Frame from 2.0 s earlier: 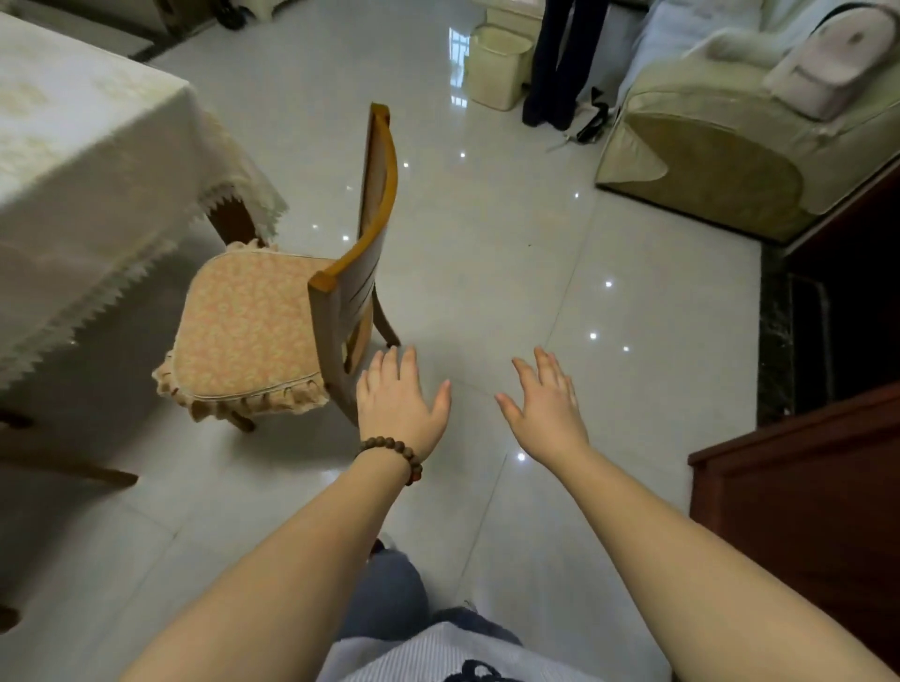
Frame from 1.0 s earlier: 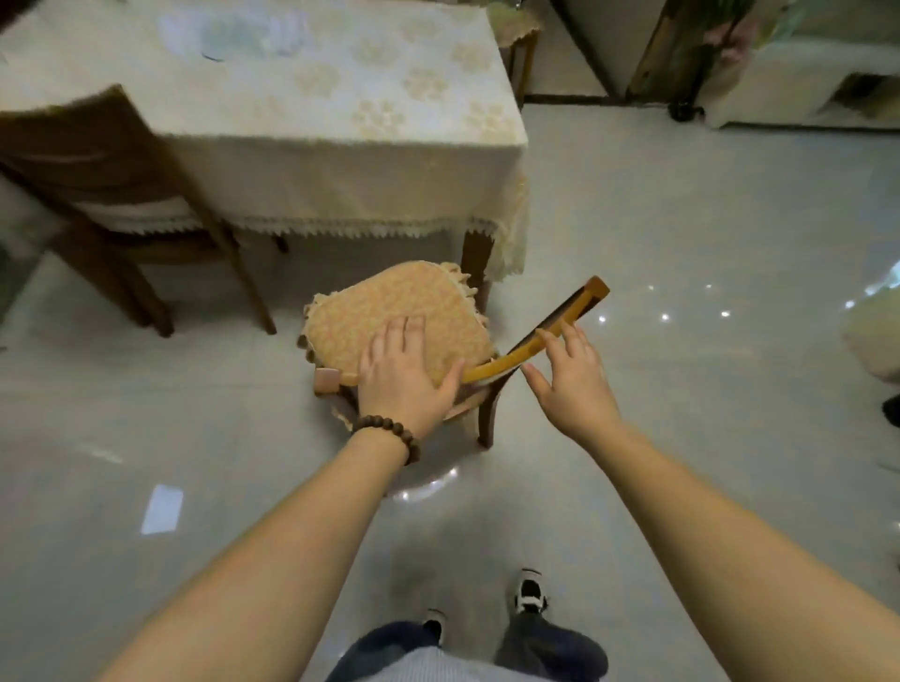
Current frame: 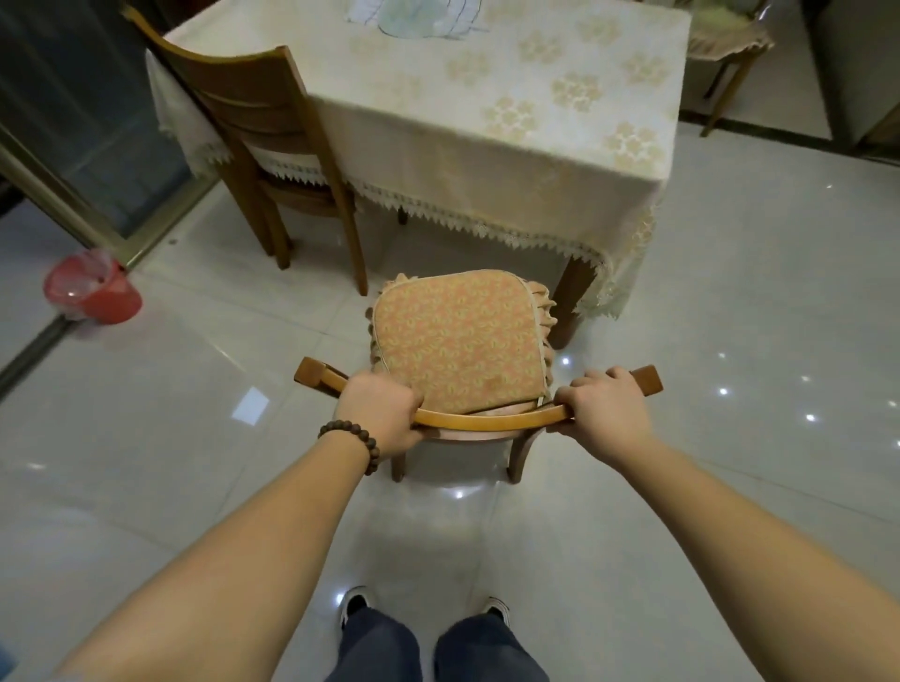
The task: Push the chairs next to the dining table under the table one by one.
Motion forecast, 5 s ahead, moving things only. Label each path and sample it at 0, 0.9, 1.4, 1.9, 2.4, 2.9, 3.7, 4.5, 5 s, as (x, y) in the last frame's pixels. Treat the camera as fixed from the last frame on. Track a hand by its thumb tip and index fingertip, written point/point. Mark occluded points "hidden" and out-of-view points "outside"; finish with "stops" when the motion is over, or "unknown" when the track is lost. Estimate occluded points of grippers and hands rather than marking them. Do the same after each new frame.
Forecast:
wooden chair with peach cushion: (464, 387) (431, 321) (459, 278) (501, 256) (501, 253) (455, 234) (500, 228) (496, 211) (492, 201)
left hand: (434, 424)/(407, 407) (333, 279)/(317, 263) (407, 213)/(393, 200) (488, 180)/(471, 172) (469, 166)/(461, 157) (417, 137)/(422, 128) (453, 96)/(411, 86) (461, 84)/(418, 55) (482, 111)/(445, 81)
right hand: (544, 419)/(558, 408) (418, 304)/(435, 302) (491, 224)/(502, 223) (559, 178)/(568, 171) (540, 167)/(551, 165) (464, 148)/(490, 146) (553, 126)/(585, 121) (542, 108)/(583, 101) (515, 114)/(551, 104)

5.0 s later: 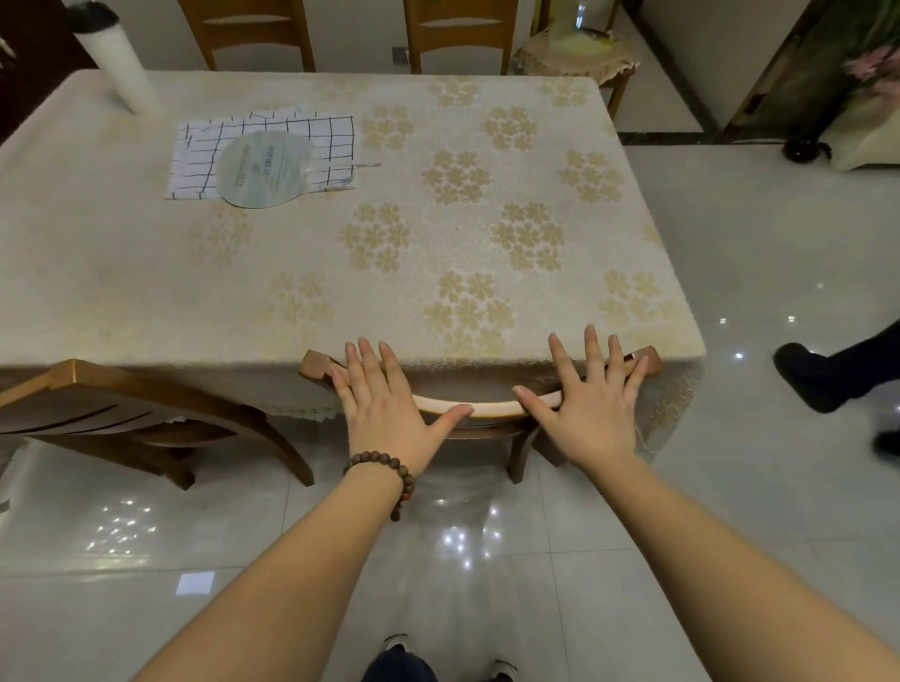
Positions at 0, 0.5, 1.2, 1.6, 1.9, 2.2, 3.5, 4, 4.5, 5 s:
left hand: (469, 401)/(381, 342) (447, 409)/(406, 350) (628, 555)/(617, 472) (761, 546)/(743, 471) (896, 477)/(856, 416) outside/(866, 344) (728, 43)/(699, 37) outside outside outside
right hand: (520, 385)/(556, 334) (549, 392)/(584, 343) (676, 597)/(726, 565) (856, 626)/outside outside outside (761, 52)/(757, 39) (669, 0)/outside outside outside

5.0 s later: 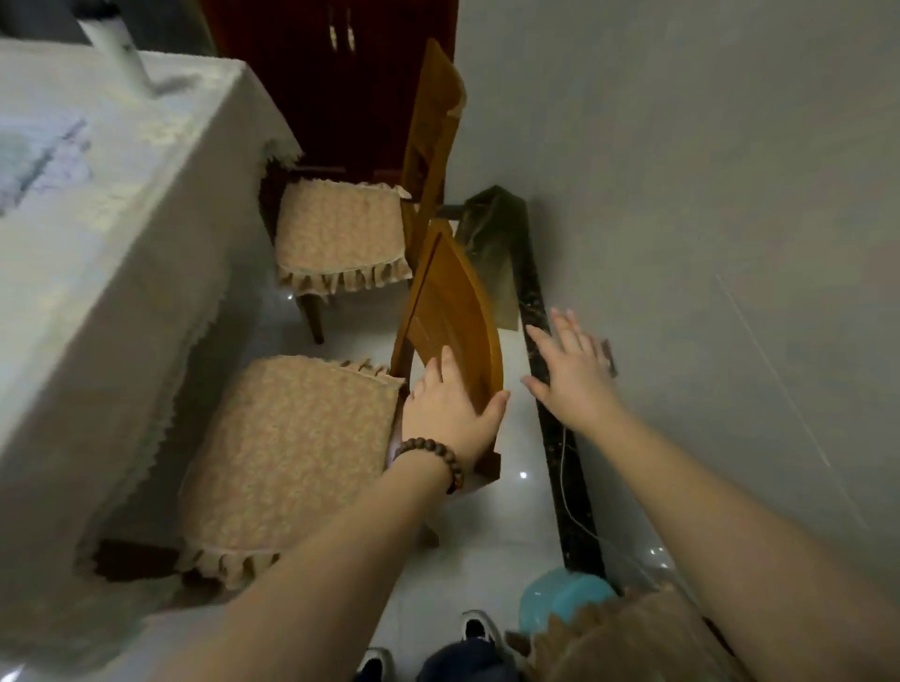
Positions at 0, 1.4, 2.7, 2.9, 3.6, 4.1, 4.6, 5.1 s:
wooden chair with peach cushion: (359, 429) (284, 440) (301, 368) (278, 359) (120, 357) (102, 318) (98, 292) (76, 261)
left hand: (505, 388)/(448, 343) (263, 495)/(280, 443) (329, 386)/(300, 430) (295, 383)/(263, 432) (91, 391)/(40, 446) (77, 358)/outside (28, 378)/outside (6, 391)/outside
right hand: (518, 370)/(532, 318) (351, 422)/(337, 405) (337, 279)/(326, 290) (298, 276)/(294, 282) (131, 276)/(131, 285) (133, 292)/(96, 284) (103, 269)/(62, 229) (97, 262)/(57, 233)

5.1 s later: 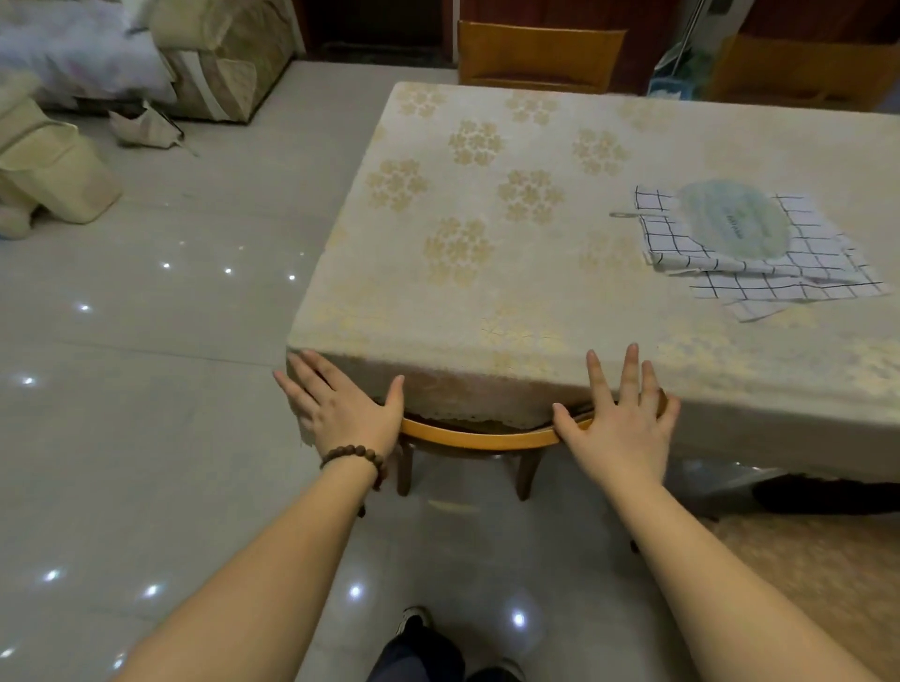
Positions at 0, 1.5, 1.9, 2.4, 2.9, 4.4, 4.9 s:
wooden chair with peach cushion: (823, 591) (823, 591) (823, 591) (823, 591) (823, 591) outside outside
left hand: (399, 375)/(304, 355) (501, 393)/(450, 333) (651, 509)/(626, 417) outside outside outside outside
right hand: (560, 401)/(598, 353) (619, 411)/(660, 365) (727, 547)/(789, 515) outside outside outside outside

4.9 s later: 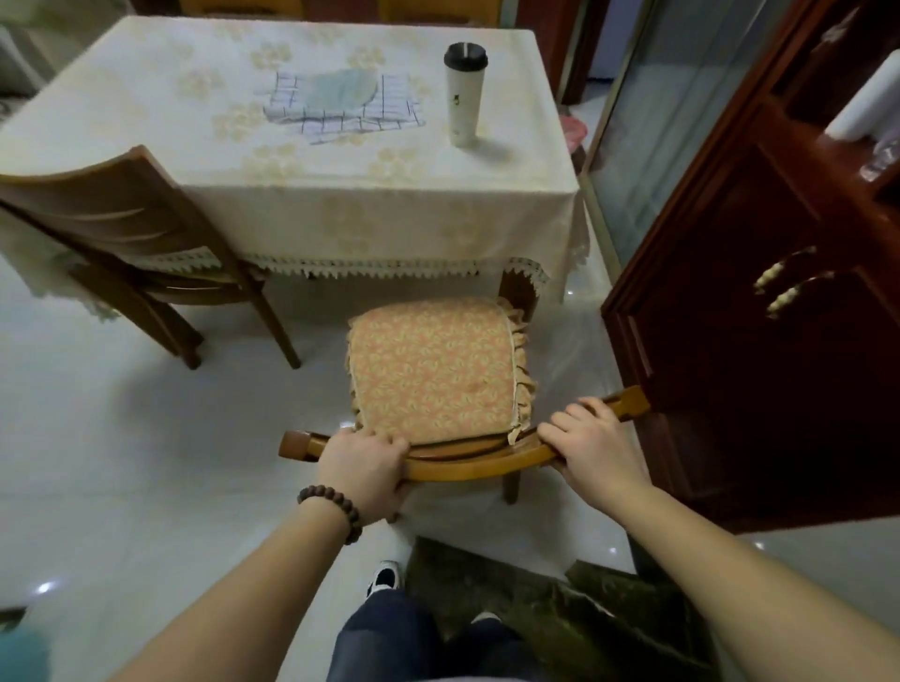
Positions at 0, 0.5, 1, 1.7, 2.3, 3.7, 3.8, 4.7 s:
wooden chair with peach cushion: (450, 419) (423, 376) (384, 322) (407, 265) (417, 238) (391, 223) (405, 218) (408, 208)
left hand: (416, 475)/(400, 462) (371, 391)/(355, 381) (316, 312)/(308, 300) (356, 226)/(344, 218) (390, 202)/(381, 162) (307, 149)/(265, 133) (323, 149)/(283, 137) (339, 153)/(301, 128)
right hand: (552, 458)/(543, 439) (498, 387)/(492, 376) (429, 304)/(425, 296) (449, 227)/(444, 222) (437, 177)/(461, 172) (451, 161)/(486, 150) (470, 157)/(499, 144) (469, 155)/(494, 137)

